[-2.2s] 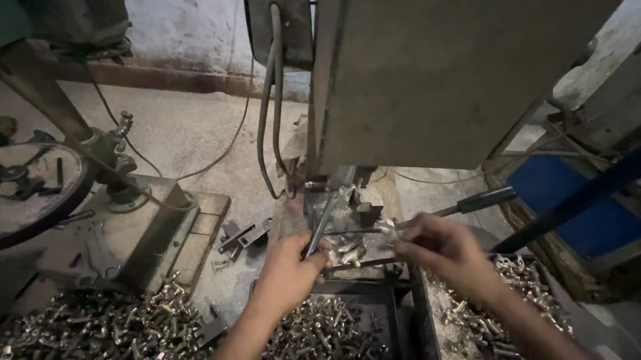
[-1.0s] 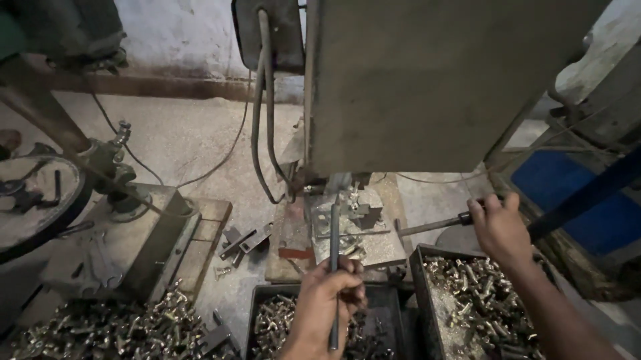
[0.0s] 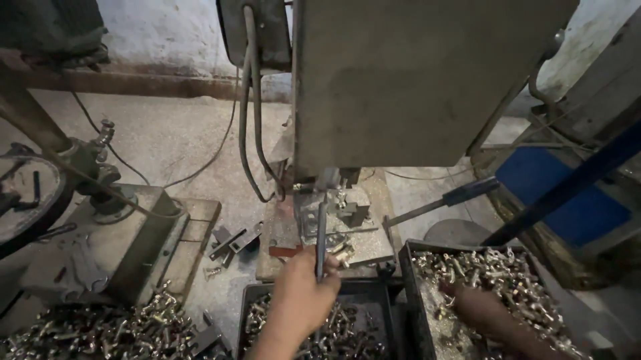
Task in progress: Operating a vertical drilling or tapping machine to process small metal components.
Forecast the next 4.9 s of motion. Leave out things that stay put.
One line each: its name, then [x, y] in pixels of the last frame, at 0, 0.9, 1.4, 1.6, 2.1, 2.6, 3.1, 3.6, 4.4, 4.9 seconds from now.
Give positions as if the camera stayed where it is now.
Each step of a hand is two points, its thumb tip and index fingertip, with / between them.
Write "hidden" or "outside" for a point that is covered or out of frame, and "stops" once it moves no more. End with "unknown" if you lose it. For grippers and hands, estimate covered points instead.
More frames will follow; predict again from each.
steel clamp lever rod: [320, 250] [294, 242] [301, 243] [320, 258] [326, 253] [325, 253] [293, 240] [299, 243] [324, 253] [326, 254]
feed lever with black grip: [447, 200] [447, 200] [447, 200] [447, 200] [448, 221] [454, 216] [448, 204] [448, 204] [448, 214] [450, 223]
small brass fitting: hidden [434, 253] [339, 201] [343, 196] [343, 196] [343, 196] [343, 196] hidden hidden hidden
small brass fitting: hidden hidden hidden hidden hidden hidden hidden [380, 231] [344, 195] [344, 195]
left hand: [331, 275]/[329, 265] [297, 258]/[298, 242] [313, 268]/[319, 256] [339, 271]/[346, 264] [347, 267]/[350, 261] [344, 267]/[350, 262] [298, 260]/[299, 246] [303, 261]/[305, 248] [342, 263]/[348, 257] [345, 262]/[351, 258]
right hand: [455, 298]/[452, 287] [439, 281]/[430, 266] [345, 229]/[333, 213] [390, 204]/[390, 196] [468, 207]/[471, 207] [491, 198]/[486, 197] [441, 339]/[446, 337] [382, 242]/[386, 230] [473, 200]/[480, 201] [472, 212]/[472, 207]

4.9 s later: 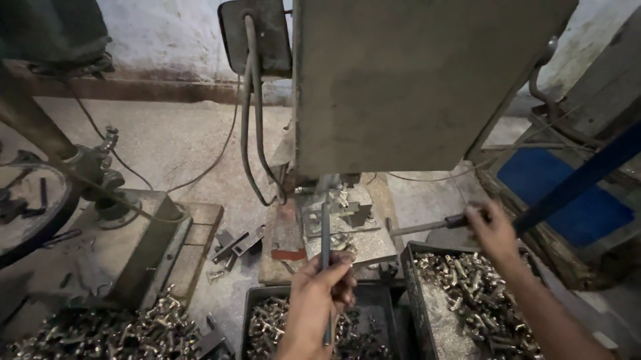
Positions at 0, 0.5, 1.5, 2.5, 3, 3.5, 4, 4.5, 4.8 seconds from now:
steel clamp lever rod: [325, 256] [304, 247] [292, 244] [291, 245] [321, 260] [323, 257] [322, 254] [292, 244] [293, 247]
feed lever with black grip: [448, 223] [443, 203] [443, 203] [443, 203] [434, 208] [446, 227] [447, 214] [443, 204] [443, 204]
small brass fitting: hidden hidden hidden [335, 223] [339, 199] [339, 199] [339, 199] [339, 199] hidden
left hand: [344, 263]/[350, 260] [313, 270]/[313, 260] [300, 261]/[300, 249] [298, 264]/[299, 249] [341, 270]/[348, 266] [342, 265]/[348, 259] [340, 264]/[347, 261] [301, 266]/[308, 255] [303, 268]/[309, 258]
right hand: [470, 211]/[470, 207] [474, 325]/[466, 313] [438, 329]/[441, 319] [344, 234]/[343, 224] [432, 167]/[436, 153] [468, 208]/[472, 213] [498, 200]/[490, 202] [474, 325]/[467, 312] [470, 333]/[461, 321]

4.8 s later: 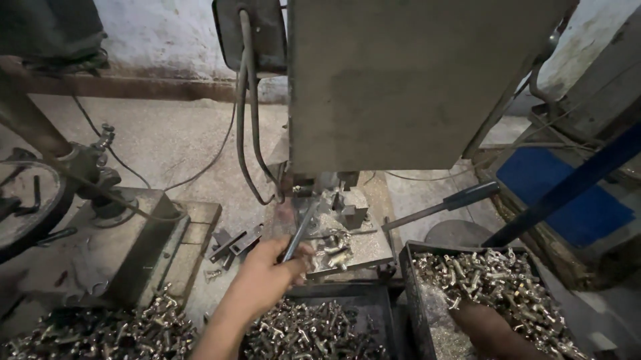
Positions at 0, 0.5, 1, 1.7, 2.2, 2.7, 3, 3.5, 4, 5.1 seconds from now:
steel clamp lever rod: [294, 244] [297, 246] [295, 245] [325, 256] [323, 253] [311, 248] [296, 247] [299, 246] [296, 246] [325, 255]
feed lever with black grip: [447, 204] [447, 204] [447, 204] [448, 221] [448, 218] [445, 201] [445, 201] [445, 201] [445, 201] [449, 217]
small brass fitting: hidden [402, 245] [334, 203] [343, 195] [343, 195] [343, 195] hidden hidden hidden hidden
small brass fitting: hidden hidden hidden hidden hidden hidden hidden [395, 229] [336, 210] [345, 194]
left hand: [305, 265]/[311, 256] [306, 264]/[314, 254] [307, 265]/[316, 254] [343, 267]/[348, 261] [342, 260]/[349, 254] [320, 272]/[323, 265] [300, 268]/[304, 259] [305, 265]/[311, 257] [305, 267]/[309, 258] [343, 262]/[349, 258]
right hand: [470, 333]/[460, 321] [406, 242]/[405, 247] [335, 218]/[333, 205] [470, 204]/[478, 203] [477, 200]/[477, 201] [474, 331]/[465, 315] [450, 335]/[456, 328] [398, 247]/[395, 225] [344, 233]/[347, 210] [465, 206]/[469, 204]

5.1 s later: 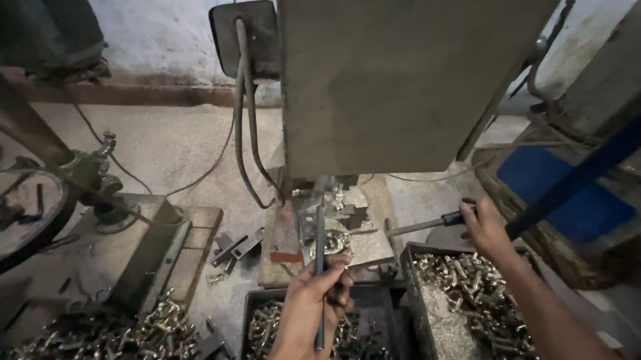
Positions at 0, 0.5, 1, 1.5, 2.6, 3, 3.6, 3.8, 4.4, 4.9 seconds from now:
steel clamp lever rod: [320, 260] [320, 261] [294, 253] [293, 252] [289, 264] [301, 260] [305, 262] [307, 263] [285, 257] [312, 263]
small brass fitting: hidden hidden hidden hidden [411, 261] [362, 308] [368, 299] [355, 308] [347, 262] [336, 204]
small heap of brass fittings: [334, 244] [334, 244] [334, 244] [334, 244] [330, 257] [335, 257] [332, 259] [334, 262] hidden hidden
left hand: [338, 267]/[345, 262] [338, 268]/[344, 262] [296, 270]/[300, 256] [298, 271]/[301, 258] [308, 253]/[323, 241] [318, 259]/[319, 250] [319, 263]/[319, 264] [323, 264]/[323, 266] [298, 269]/[297, 261] [335, 277]/[343, 272]
right hand: [462, 208]/[466, 207] [483, 199]/[480, 201] [477, 295]/[473, 277] [460, 283]/[455, 258] [412, 268]/[409, 256] [358, 318]/[356, 250] [374, 311]/[364, 267] [357, 317]/[351, 255] [355, 279]/[347, 254] [336, 232]/[345, 216]

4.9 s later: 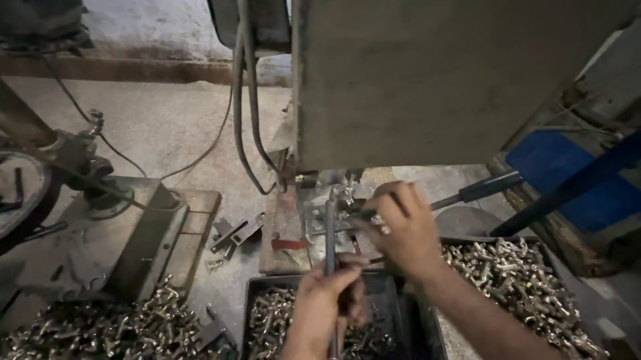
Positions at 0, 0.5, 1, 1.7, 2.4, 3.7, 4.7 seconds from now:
steel clamp lever rod: [330, 255] [340, 256] [338, 255] [302, 242] [302, 241] [337, 258] [310, 245]
feed lever with black grip: [463, 195] [469, 213] [471, 214] [469, 196] [469, 196] [469, 216] [475, 198]
small brass fitting: hidden hidden hidden hidden [444, 264] [376, 208] [376, 208]
left hand: [356, 271]/[364, 265] [360, 264]/[366, 263] [359, 263]/[365, 261] [304, 262]/[306, 246] [312, 261]/[310, 247] [358, 272]/[362, 267] [317, 266]/[320, 245]
right hand: [357, 222]/[369, 206] [486, 201]/[495, 193] [500, 191]/[500, 190] [475, 303]/[455, 278] [454, 260]/[449, 256] [487, 203]/[488, 204] [469, 319]/[461, 299]

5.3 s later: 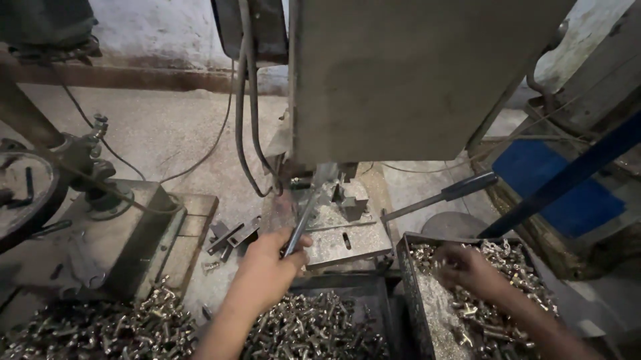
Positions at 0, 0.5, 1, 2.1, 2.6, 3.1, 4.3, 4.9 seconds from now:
steel clamp lever rod: [296, 238] [293, 241] [323, 253] [323, 249] [294, 243] [299, 243] [325, 247] [322, 243]
feed lever with black grip: [447, 194] [447, 194] [447, 198] [449, 198] [449, 198] [449, 198] [442, 220] [445, 196]
small brass fitting: [438, 264] [336, 198] [343, 192] [343, 192] [343, 192] hidden hidden hidden
small brass fitting: hidden hidden hidden hidden hidden [347, 222] [344, 186] [344, 186]
left hand: [302, 258]/[304, 244] [303, 260]/[308, 249] [343, 264]/[347, 261] [343, 265]/[349, 264] [304, 264]/[312, 259] [309, 263]/[316, 258] [345, 256]/[350, 251] [340, 262]/[343, 262]
right hand: [438, 274]/[436, 268] [339, 213]/[337, 199] [457, 171]/[467, 157] [478, 234]/[478, 236] [439, 332]/[448, 323] [353, 241]/[354, 231] [464, 209]/[463, 211] [475, 239]/[473, 239]

